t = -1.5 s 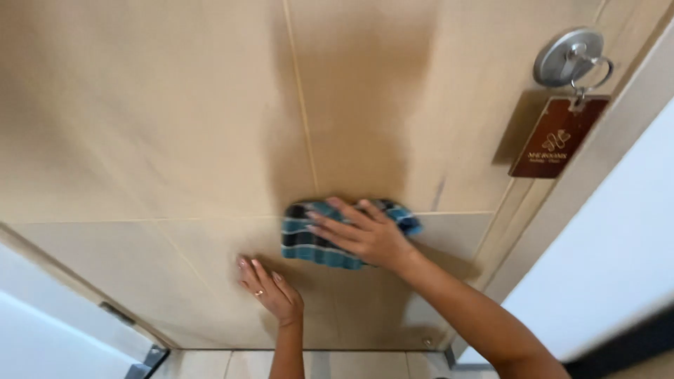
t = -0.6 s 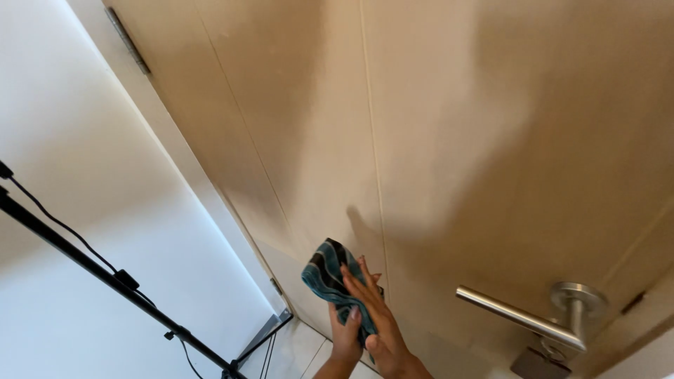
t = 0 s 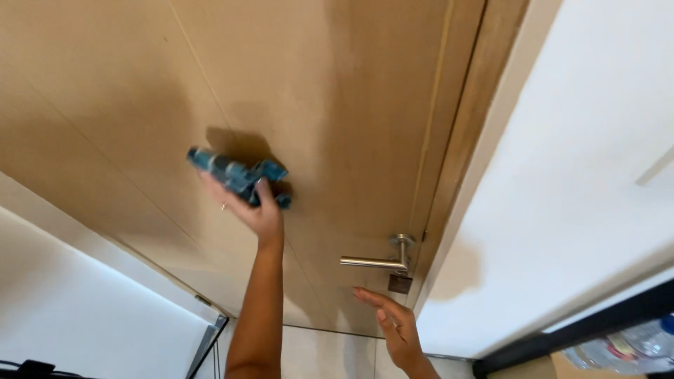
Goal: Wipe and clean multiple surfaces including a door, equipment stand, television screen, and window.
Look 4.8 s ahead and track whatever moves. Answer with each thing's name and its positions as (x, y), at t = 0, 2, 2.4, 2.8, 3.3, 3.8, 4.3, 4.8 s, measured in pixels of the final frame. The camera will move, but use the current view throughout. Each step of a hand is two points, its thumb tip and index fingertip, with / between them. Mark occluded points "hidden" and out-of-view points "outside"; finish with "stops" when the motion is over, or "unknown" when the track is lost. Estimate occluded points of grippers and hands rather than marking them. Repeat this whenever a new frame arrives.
blue and black plaid cloth: (240, 177) (110, 194) (80, 74) (190, 190) (223, 140) (288, 300) (201, 373) outside
left hand: (265, 179)/(215, 170) (109, 179)/(90, 184) (123, 81)/(78, 55) (208, 180)/(184, 170) (251, 142)/(240, 122) (274, 286)/(275, 276) (182, 356)/(208, 345) outside

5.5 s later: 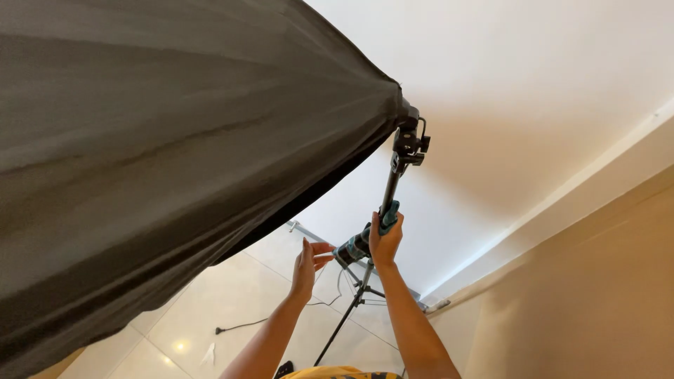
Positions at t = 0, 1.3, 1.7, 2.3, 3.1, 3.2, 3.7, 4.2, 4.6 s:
blue and black plaid cloth: (366, 238) (366, 259) (401, 203) (397, 190) (391, 206) (388, 209) (381, 224) (358, 260) (358, 259)
left hand: (306, 241)/(327, 247) (404, 184)/(396, 189) (405, 182)/(397, 188) (407, 170)/(401, 164) (404, 175)/(395, 174) (400, 174)/(393, 171) (385, 201)/(383, 191) (373, 228)/(369, 213) (371, 231)/(372, 226)
right hand: (375, 213)/(385, 212) (372, 208)/(389, 206) (377, 195)/(399, 189) (375, 182)/(396, 177) (368, 201)/(383, 196) (365, 203)/(379, 198) (364, 220)/(376, 213) (363, 240)/(367, 238) (362, 236)/(369, 230)

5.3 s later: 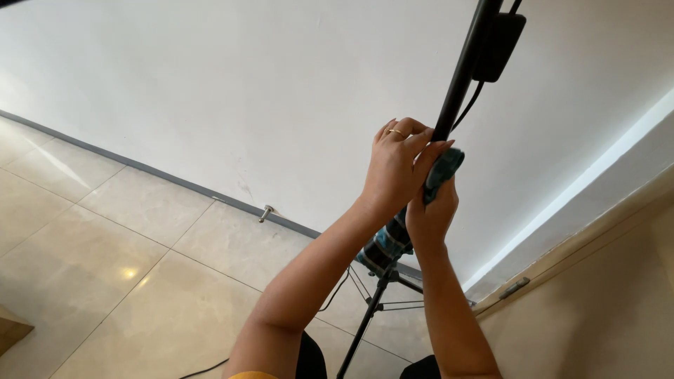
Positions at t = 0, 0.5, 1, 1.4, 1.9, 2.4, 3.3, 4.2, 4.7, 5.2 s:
blue and black plaid cloth: (402, 221) (429, 248) (386, 278) (380, 270) (379, 275) (385, 280) (477, 275) (414, 294) (377, 324) (378, 351)
left hand: (444, 143)/(438, 138) (436, 191)/(431, 184) (436, 192)/(428, 192) (434, 197)/(427, 195) (433, 199)/(428, 196) (433, 189)/(426, 192) (380, 212)/(375, 201) (382, 278)/(380, 263) (368, 253)/(380, 258) (366, 253)/(385, 264)
right hand: (416, 176)/(427, 163) (465, 241)/(449, 220) (393, 238)/(398, 229) (386, 242)/(404, 238) (389, 236)/(408, 231) (381, 258)/(396, 250) (487, 266)/(476, 262) (426, 287)/(424, 288) (336, 354)/(329, 334) outside/(333, 365)

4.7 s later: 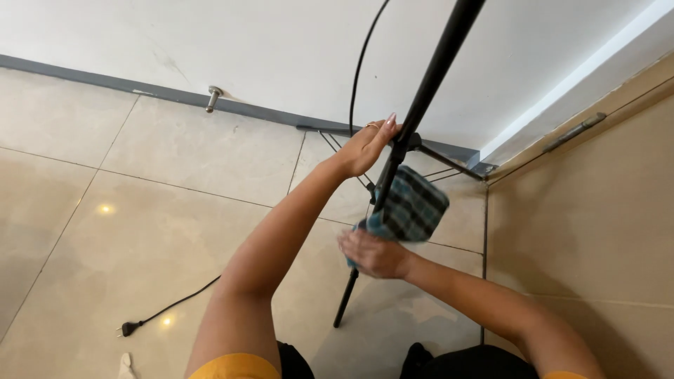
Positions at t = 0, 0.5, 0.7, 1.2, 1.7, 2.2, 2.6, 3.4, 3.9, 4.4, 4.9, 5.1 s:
blue and black plaid cloth: (402, 214) (404, 243) (395, 208) (362, 214) (357, 230) (356, 205) (385, 219) (350, 219) (389, 238) (434, 196) (355, 175) (360, 174)
left hand: (388, 117)/(399, 126) (385, 119)/(409, 134) (382, 117)/(408, 136) (388, 126)/(409, 133) (390, 132)/(410, 133) (386, 131)/(407, 133) (392, 132)/(413, 137) (393, 137)/(414, 138) (392, 138)/(411, 135) (391, 139)/(413, 134) (394, 147)/(416, 142) (398, 144)/(418, 139)
right hand: (355, 256)/(343, 237) (349, 284)/(351, 268) (362, 249)/(360, 227) (363, 224)/(389, 208) (372, 221)/(371, 214) (379, 181)/(391, 176) (408, 225)/(407, 212) (378, 194)/(381, 194) (451, 239)/(434, 230) (461, 207)/(454, 187) (380, 182)/(390, 173) (390, 175)/(397, 169)

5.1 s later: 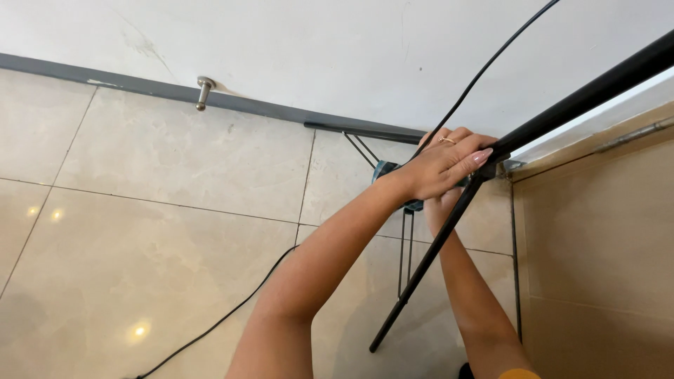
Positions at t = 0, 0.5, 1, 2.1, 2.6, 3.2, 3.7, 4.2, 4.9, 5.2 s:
blue and black plaid cloth: (390, 175) (408, 201) (398, 212) (486, 173) (489, 167) (543, 206) (453, 162) (336, 138) (367, 161) (418, 180)
left hand: (484, 152)/(497, 143) (483, 154)/(497, 144) (484, 156)/(498, 145) (481, 153)/(492, 146) (486, 151)/(500, 144) (439, 127)/(439, 89) (408, 178)/(413, 140) (362, 118)/(355, 116) (363, 128)/(361, 136) (418, 139)/(420, 149)
right hand: (427, 175)/(432, 168) (420, 177)/(423, 174) (446, 171)/(443, 159) (519, 151)/(498, 156) (519, 153)/(501, 155) (629, 202)/(567, 178) (559, 109)/(450, 113) (439, 235)/(432, 211) (422, 246)/(401, 234) (423, 255)/(404, 243)

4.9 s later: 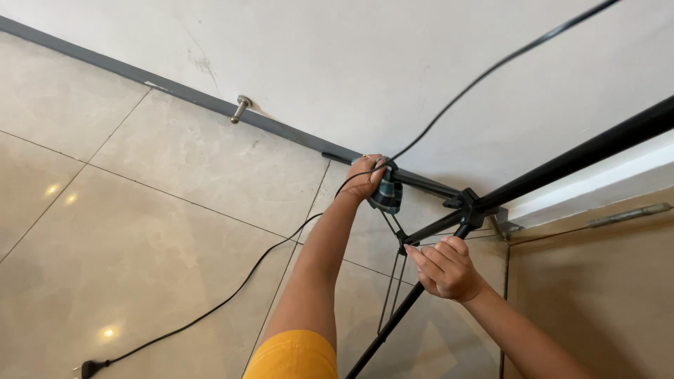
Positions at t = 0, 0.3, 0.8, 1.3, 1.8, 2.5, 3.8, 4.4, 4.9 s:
blue and black plaid cloth: (385, 188) (428, 209) (388, 190) (452, 210) (378, 184) (418, 223) (503, 249) (510, 229) (490, 226)
left hand: (388, 159)/(384, 167) (433, 174)/(433, 185) (386, 168)/(383, 170) (445, 180)/(446, 186) (374, 159)/(376, 162) (399, 181)/(405, 201) (462, 250)/(471, 183) stops
right hand: (424, 259)/(408, 246) (423, 267)/(410, 254) (415, 268)/(418, 262) (417, 272)/(419, 266) (416, 269)/(420, 265) (409, 281)/(447, 247) (497, 251)/(507, 227) (496, 231)/(497, 221) (497, 232)/(501, 218)

